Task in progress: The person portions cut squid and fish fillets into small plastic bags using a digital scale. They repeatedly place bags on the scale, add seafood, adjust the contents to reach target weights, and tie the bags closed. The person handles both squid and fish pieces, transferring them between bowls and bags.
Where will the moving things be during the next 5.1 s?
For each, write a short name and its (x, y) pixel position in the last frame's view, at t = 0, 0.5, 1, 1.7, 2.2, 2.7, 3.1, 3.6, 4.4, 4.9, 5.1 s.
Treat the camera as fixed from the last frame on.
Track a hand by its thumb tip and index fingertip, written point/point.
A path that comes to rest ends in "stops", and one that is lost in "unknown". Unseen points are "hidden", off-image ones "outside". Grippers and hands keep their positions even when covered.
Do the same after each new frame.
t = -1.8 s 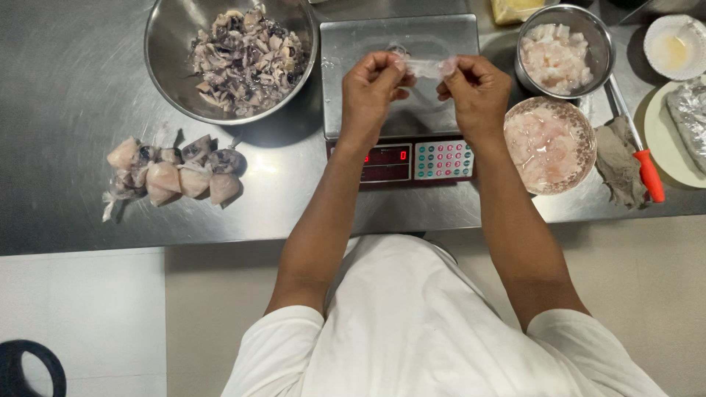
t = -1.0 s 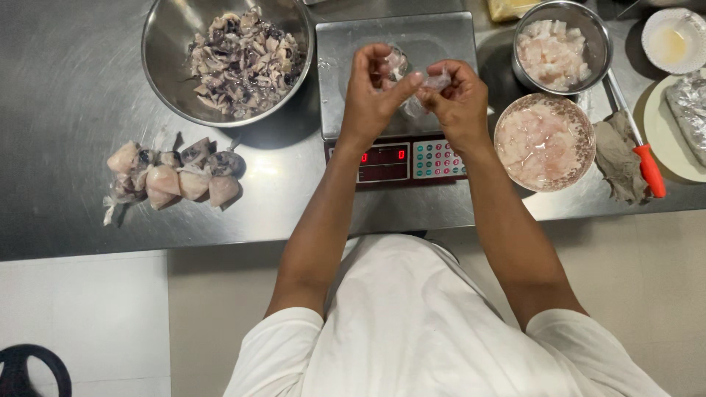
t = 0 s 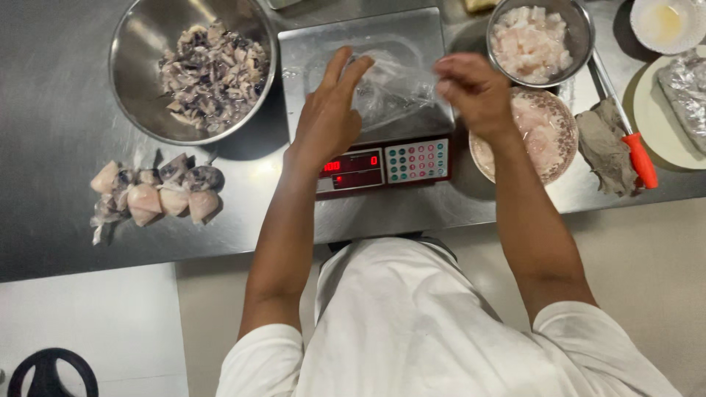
clear plastic bag of squid and fish: (386, 88) (390, 80) (389, 85) (379, 89) (362, 87) (343, 79) (354, 87) (354, 95) (355, 94) (357, 88) (354, 85)
handful of white fish pieces: hidden hidden (514, 131) (563, 118) (362, 62) (353, 86) (347, 102) stops
handful of white fish pieces: hidden hidden hidden hidden hidden hidden hidden hidden (498, 139) (540, 108) (449, 64)
left hand: (344, 112)/(370, 59) (368, 111)/(375, 58) (365, 110)/(373, 61) (356, 115)/(362, 63) (363, 108)/(340, 49) (348, 116)/(318, 75) (334, 110)/(327, 81) (326, 93)/(314, 82) (327, 98)/(317, 92) (328, 94)/(318, 84) (333, 76)/(321, 69)
right hand: (440, 87)/(441, 66) (501, 79)/(511, 44) (481, 161)/(482, 130) (543, 127)/(551, 110) (356, 81)/(350, 61) (344, 89)/(336, 77) (464, 65)/(467, 64) (521, 153)/(523, 149) (493, 146)/(501, 129) (530, 112)/(536, 96) (451, 76)/(454, 53)

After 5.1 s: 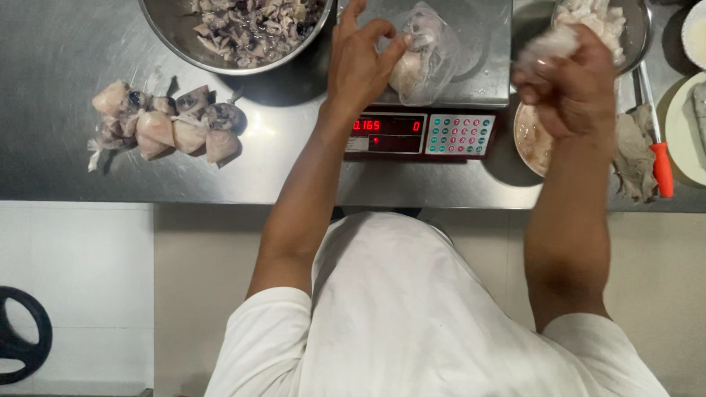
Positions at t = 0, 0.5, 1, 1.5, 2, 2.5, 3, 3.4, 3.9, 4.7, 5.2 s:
clear plastic bag of squid and fish: (422, 57) (391, 48) (407, 57) (401, 64) (399, 61) (413, 63) (414, 57) (407, 47) (418, 41) (454, 61) (451, 71)
handful of white fish pieces: (549, 47) (390, 48) (399, 55) (399, 55) hidden hidden hidden hidden hidden hidden hidden
left hand: (403, 43)/(390, 34) (369, 59)/(381, 15) (380, 51)/(374, 28) (380, 43)/(366, 35) (380, 51)/(369, 42) (380, 51)/(370, 42) (388, 53)/(382, 42) (377, 84)/(390, 39) (386, 37)/(386, 24) (447, 49)/outside (453, 40)/(454, 49)
right hand: (540, 62)/(547, 39) (403, 54)/(396, 30) (431, 36)/(431, 30) (419, 50)/(417, 44) (415, 54)/(413, 39) (560, 136)/(568, 122) (438, 64)/(435, 61) (450, 96)/(444, 55) (505, 28)/(511, 24) (447, 13)/(449, 22) (431, 8)/outside

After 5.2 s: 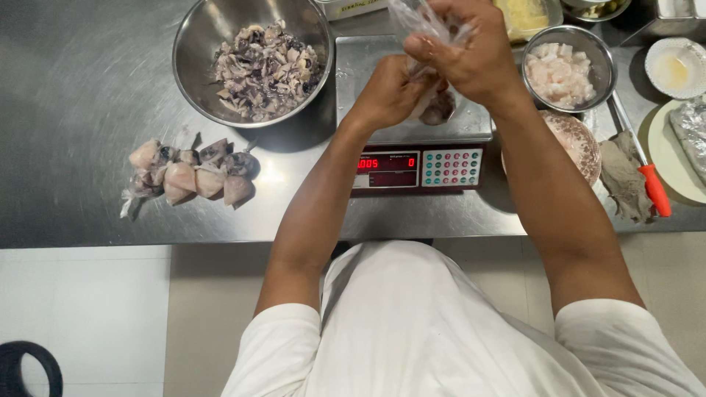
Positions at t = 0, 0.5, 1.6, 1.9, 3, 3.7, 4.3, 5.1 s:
clear plastic bag of squid and fish: (435, 97) (429, 105) (441, 118) (436, 127) (429, 140) (454, 117) (465, 157) (409, 135)
left hand: (434, 73)/(437, 81) (435, 91)/(433, 94) (448, 118)/(448, 117) (445, 125)/(439, 132) (433, 117)/(434, 132) (455, 98)/(451, 102) (464, 156)/(486, 150) (409, 107)/(413, 101)
right hand: (410, 47)/(422, 33) (417, 47)/(441, 50) (438, 42)/(464, 48) (450, 102)/(445, 65) (441, 123)/(459, 134) (481, 134)/(483, 151) (475, 125)/(459, 111) (422, 109)/(420, 109)

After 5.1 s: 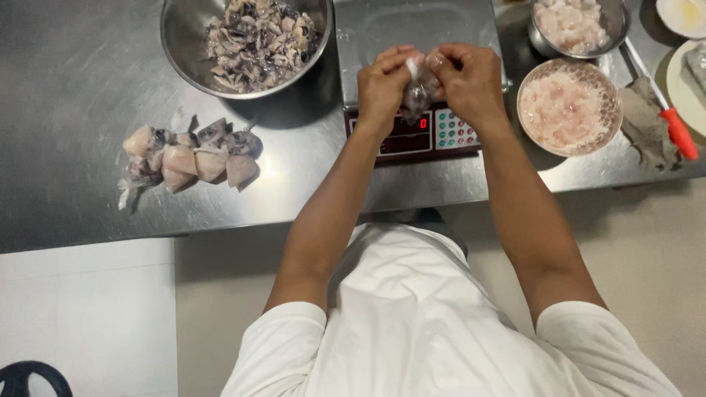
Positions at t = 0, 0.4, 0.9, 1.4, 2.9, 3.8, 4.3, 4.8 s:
clear plastic bag of squid and fish: (419, 88) (409, 94) (413, 50) (431, 64) (386, 30) (244, 128) (231, 145) (231, 145)
roll of clear plastic bags: hidden hidden hidden hidden hidden hidden (644, 88) (622, 105)
left hand: (417, 59)/(421, 54) (415, 54)/(422, 49) (418, 16)/(413, 6) (425, 30)/(434, 38) (392, 44)/(389, 54) (250, 122)/(244, 110) (416, 60)/(418, 46) (550, 94)/(552, 82)
right hand: (432, 57)/(429, 58) (427, 51)/(419, 40) (418, 32)/(423, 31) (432, 39)/(432, 40) (390, 8)/(386, 9) (511, 97)/(512, 89) (613, 108)/(617, 115) (582, 102)/(592, 102)

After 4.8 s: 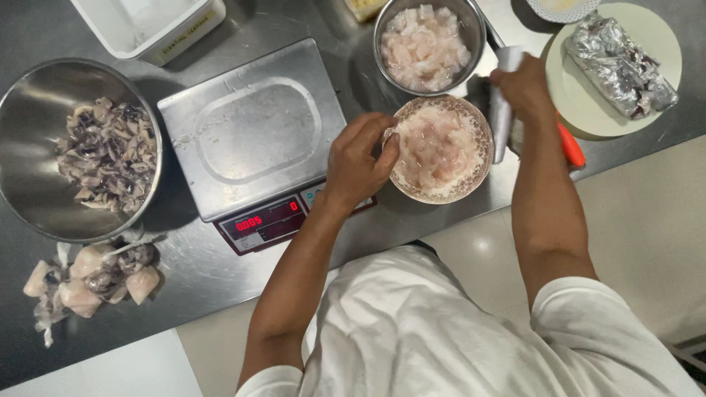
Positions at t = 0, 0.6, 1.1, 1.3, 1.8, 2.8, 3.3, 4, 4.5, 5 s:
roll of clear plastic bags: (503, 105) (485, 161) (481, 174) (490, 173) (535, 135) (500, 105) stops
clear plastic bag: hidden hidden (462, 131) (435, 125) (481, 167) (398, 116) (268, 132) (300, 108) (326, 130) (338, 125)
left hand: (395, 136)/(393, 122) (482, 158)/(488, 137) (438, 110)/(449, 99) (373, 69)/(384, 62) (449, 151)/(455, 162) (308, 113)/(309, 108) (266, 136)/(255, 140) (277, 123)/(270, 118) (285, 121)/(262, 109) (301, 127)/(289, 109)
right hand: (490, 72)/(506, 62) (554, 103)/(507, 94) (509, 151)/(491, 141) (530, 153)/(504, 132) (548, 83)/(554, 91) (541, 40)/(563, 20) (265, 160)/(268, 142) (322, 103)/(322, 87) (352, 141)/(352, 114) (379, 115)/(368, 91)

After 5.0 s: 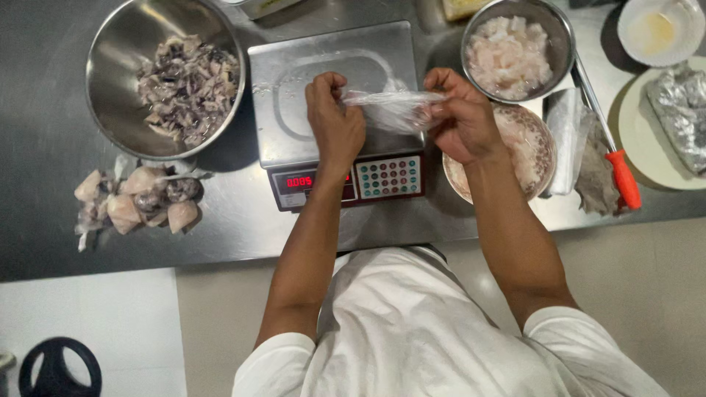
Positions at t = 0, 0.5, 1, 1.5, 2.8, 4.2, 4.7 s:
clear plastic bag: (392, 108) (345, 89) (204, 104) (130, 129) (288, 79) (260, 59) (253, 63)
handful of cut squid pieces: hidden hidden hidden (214, 49) (278, 55) stops
left hand: (354, 103)/(348, 83) (318, 120)/(319, 104) (213, 151)/(190, 122) (155, 159)/(136, 141) (300, 78)/(260, 42) (261, 69)/(239, 29) (192, 67)/(179, 67)
right hand: (436, 107)/(432, 81) (378, 59)/(383, 43) (221, 52)/(223, 45) (231, 70)/(216, 60) (286, 58)/(281, 44) (271, 20)/(275, 18) (328, 15)/(345, 18)

